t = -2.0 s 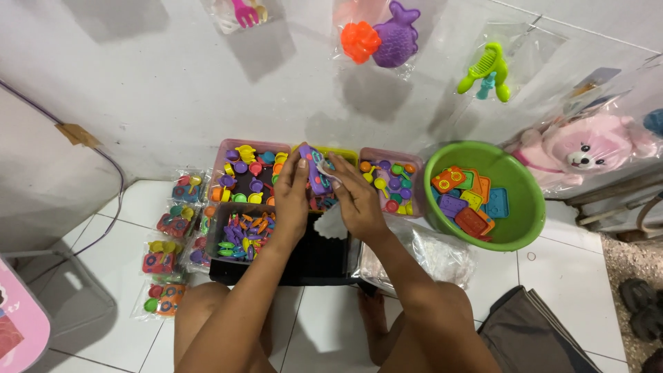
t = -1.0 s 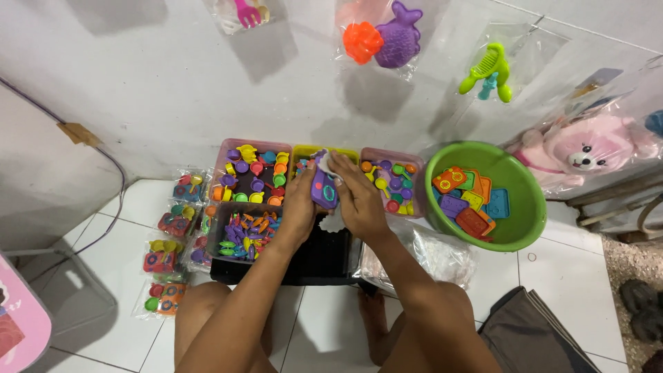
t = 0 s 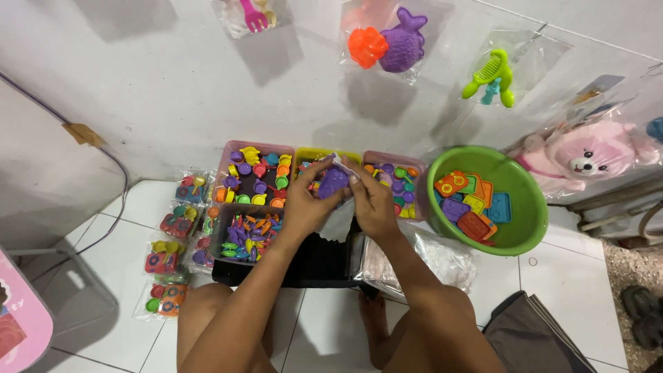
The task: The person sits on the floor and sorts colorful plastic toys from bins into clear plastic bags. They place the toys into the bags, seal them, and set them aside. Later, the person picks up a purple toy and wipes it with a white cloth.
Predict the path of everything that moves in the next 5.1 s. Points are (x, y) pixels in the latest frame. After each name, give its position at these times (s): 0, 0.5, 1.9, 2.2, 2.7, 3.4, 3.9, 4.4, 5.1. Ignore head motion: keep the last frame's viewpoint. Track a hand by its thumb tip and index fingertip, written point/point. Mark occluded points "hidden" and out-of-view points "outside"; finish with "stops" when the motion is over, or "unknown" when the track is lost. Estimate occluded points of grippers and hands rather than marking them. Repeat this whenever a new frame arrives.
purple toy stove: (333, 181) (336, 184) (330, 176) (347, 186) (332, 175) (319, 172) (314, 164) (321, 170) (329, 176)
white wiping cloth: (338, 214) (345, 212) (345, 204) (354, 196) (348, 201) (339, 205) (327, 207) (336, 196) (337, 211)
left hand: (349, 191)/(333, 161) (345, 197)/(342, 167) (341, 194)/(317, 152) (357, 211)/(344, 159) (314, 170)/(333, 169) (296, 159)/(315, 154) (300, 156)/(310, 154) (305, 157)/(321, 155) (320, 169)/(329, 162)
right hand: (355, 181)/(344, 163) (355, 181)/(344, 164) (353, 177)/(341, 178) (361, 170)/(348, 175) (345, 173)/(333, 173) (342, 182)/(334, 167) (334, 188)/(325, 167) (338, 185)/(333, 163) (344, 184)/(334, 184)

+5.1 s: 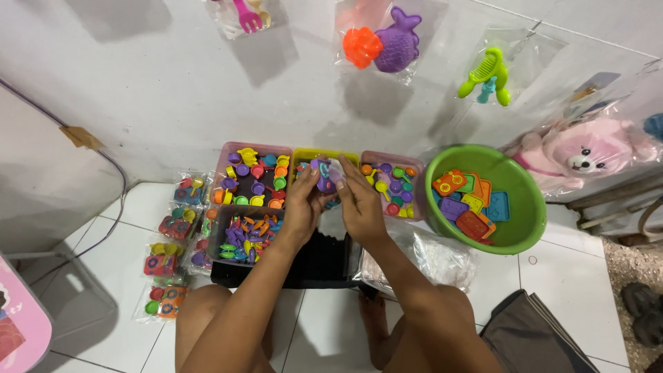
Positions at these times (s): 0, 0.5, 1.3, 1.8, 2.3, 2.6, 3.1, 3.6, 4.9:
purple toy stove: (325, 175) (335, 175) (334, 175) (327, 175) (318, 169) (323, 170) (312, 165) (311, 164) (330, 171)
white wiping cloth: (334, 210) (346, 209) (356, 190) (335, 198) (344, 208) (336, 211) (324, 197) (324, 192) (352, 187)
left hand: (316, 168)/(325, 161) (337, 179)/(328, 154) (335, 172)/(335, 160) (314, 166)/(328, 169) (297, 157)/(317, 153) (318, 166)/(318, 151) (310, 160)/(305, 159) (307, 158)/(306, 157) (318, 157)/(322, 168)
right hand: (340, 183)/(330, 183) (355, 174)/(338, 181) (379, 159)/(367, 161) (342, 177)/(331, 162) (344, 176)/(333, 170) (346, 177)/(332, 175) (331, 185)/(323, 164) (327, 190)/(320, 167) (368, 164)/(354, 180)

